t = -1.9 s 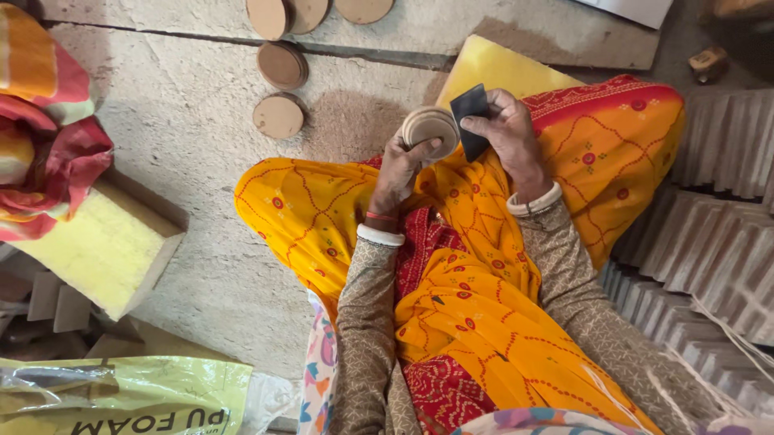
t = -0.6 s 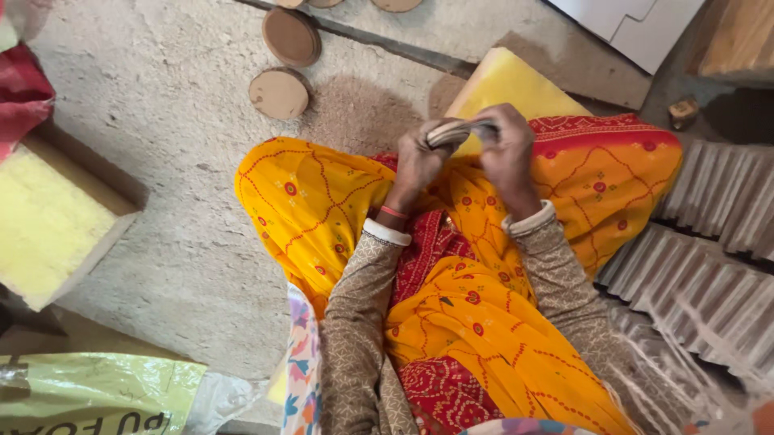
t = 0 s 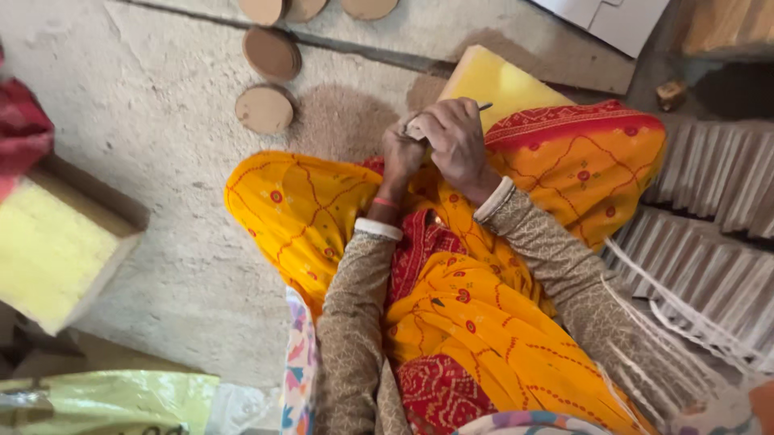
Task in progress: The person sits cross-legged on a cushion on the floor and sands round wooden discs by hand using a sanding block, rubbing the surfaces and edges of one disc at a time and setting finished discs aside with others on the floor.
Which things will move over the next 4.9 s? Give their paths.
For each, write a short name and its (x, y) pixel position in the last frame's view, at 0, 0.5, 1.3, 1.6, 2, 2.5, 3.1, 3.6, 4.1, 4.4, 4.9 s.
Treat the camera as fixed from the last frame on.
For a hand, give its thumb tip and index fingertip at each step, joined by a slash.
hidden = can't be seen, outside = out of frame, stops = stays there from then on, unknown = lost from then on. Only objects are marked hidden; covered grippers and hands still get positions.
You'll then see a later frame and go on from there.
small stack of round wooden discs: (415, 129) (416, 124) (441, 121) (435, 119) (413, 125) (427, 123) (425, 125) (444, 112) (430, 120) (448, 112) (439, 115)
black sanding pad: (476, 111) (476, 102) (474, 111) (466, 108) (470, 109) (486, 104) (480, 103) (481, 111) (487, 93) (486, 106) (478, 113)
left hand: (436, 124)/(439, 109) (432, 124)/(431, 111) (448, 121)/(444, 113) (441, 126)/(435, 116) (433, 121)/(430, 113) (444, 116)/(438, 111) (445, 120)/(438, 113) (458, 116)/(452, 100) (453, 115)/(447, 107) (461, 117)/(454, 102) (455, 117)/(450, 100)
right hand: (444, 127)/(432, 122) (432, 122)/(425, 117) (472, 113)/(465, 106) (466, 109)/(460, 101) (430, 125)/(423, 122) (446, 116)/(436, 111) (440, 117)/(435, 117) (477, 106)/(472, 99) (447, 116)/(443, 113) (476, 99)/(475, 89) (469, 102)/(467, 93)

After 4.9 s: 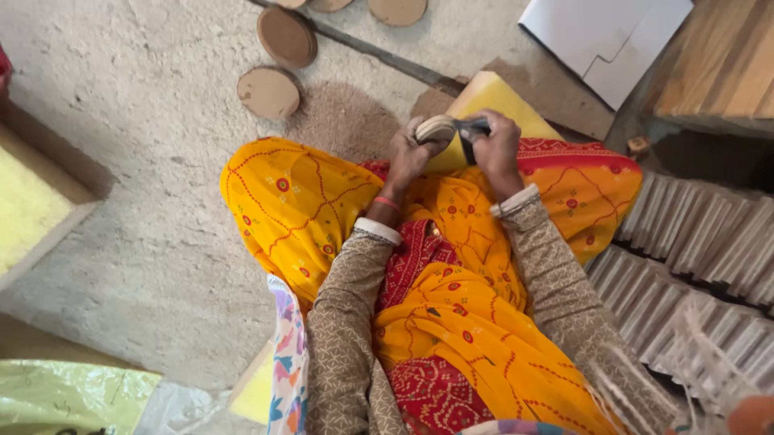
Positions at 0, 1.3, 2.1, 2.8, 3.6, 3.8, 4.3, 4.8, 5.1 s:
small stack of round wooden discs: (434, 130) (436, 131) (434, 128) (436, 129) (432, 112) (437, 126) (428, 134) (427, 128) (419, 136)
black sanding pad: (472, 135) (471, 130) (499, 120) (469, 125) (476, 142) (484, 130) (467, 132) (469, 130) (486, 127)
left hand: (449, 135)/(447, 118) (452, 133)/(443, 117) (456, 129)/(444, 122) (443, 128)/(436, 121) (433, 122)/(429, 99) (440, 135)/(442, 114) (430, 141)/(436, 123) (432, 136)/(431, 121) (433, 135)/(436, 125)
right hand: (465, 124)/(465, 115) (467, 127)/(461, 119) (459, 124)/(450, 119) (456, 121)/(448, 116) (475, 126)/(479, 111) (480, 126)/(483, 117) (466, 128)/(459, 122) (463, 120)/(463, 112) (442, 145)/(431, 134)

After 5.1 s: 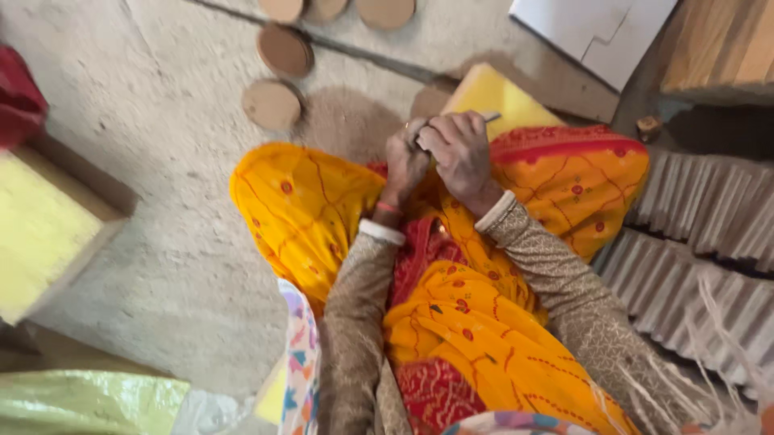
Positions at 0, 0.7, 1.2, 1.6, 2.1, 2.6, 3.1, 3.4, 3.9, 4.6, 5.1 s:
small stack of round wooden discs: (422, 135) (442, 120) (433, 131) (433, 133) (434, 133) (427, 131) (433, 125) (432, 135) (430, 136) (414, 139) (425, 119)
black sanding pad: (485, 118) (485, 122) (469, 129) (492, 122) (457, 128) (460, 120) (482, 136) (495, 127) (463, 134) (476, 129) (472, 123)
left hand: (436, 133)/(438, 123) (445, 131)/(438, 109) (442, 135)/(440, 116) (437, 135)/(439, 120) (440, 135)/(439, 116) (435, 136)/(432, 118) (429, 126)/(422, 106) (435, 134)/(432, 118) (434, 140)/(432, 120) (425, 137)/(427, 119) (432, 132)/(425, 113)
right hand: (444, 141)/(431, 131) (480, 114)/(486, 105) (462, 123)/(461, 113) (452, 128)/(444, 124) (453, 125)/(449, 121) (454, 123)/(447, 117) (477, 125)/(481, 116) (443, 129)/(436, 121) (448, 128)/(450, 123) (436, 135)/(425, 127) (468, 123)/(468, 116)

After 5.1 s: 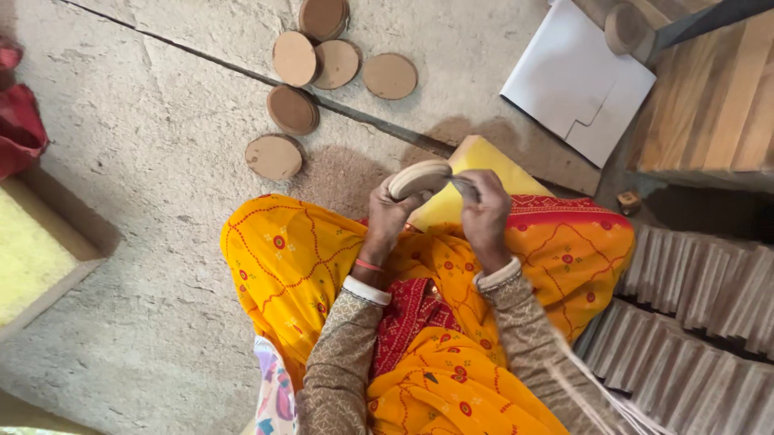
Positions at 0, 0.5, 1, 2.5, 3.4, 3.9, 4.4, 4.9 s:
small stack of round wooden discs: (420, 180) (420, 192) (426, 182) (400, 184) (403, 182) (410, 182) (421, 186) (423, 199)
black sanding pad: (464, 187) (494, 182) (465, 196) (438, 184) (464, 209) (453, 207) (466, 204) (492, 192)
left hand: (425, 193)/(420, 174) (430, 202)/(430, 188) (433, 195)/(428, 182) (412, 191)/(404, 176) (394, 174)/(398, 158) (409, 182)/(405, 165) (429, 191)/(423, 172) (430, 207)/(422, 191)
right hand: (461, 187)/(461, 180) (449, 190)/(436, 186) (459, 182)/(462, 172) (433, 179)/(431, 173) (473, 192)/(465, 178) (451, 196)/(454, 186) (463, 193)/(466, 186) (457, 206)/(437, 201)

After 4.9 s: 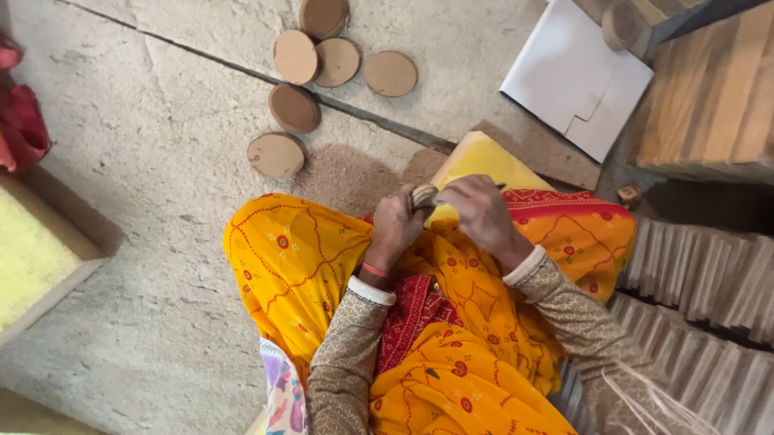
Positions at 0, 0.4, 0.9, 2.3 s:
small stack of round wooden discs: (424, 197) (443, 202) (419, 213) (412, 186)
black sanding pad: (493, 187) (460, 198) (476, 198) (449, 186)
left hand: (431, 205)/(423, 189) (443, 214)/(436, 198) (436, 218)/(435, 203) (396, 169)/(405, 162)
right hand: (458, 202)/(439, 197) (473, 204)/(457, 196) (440, 209)/(431, 202) (446, 175)/(459, 141)

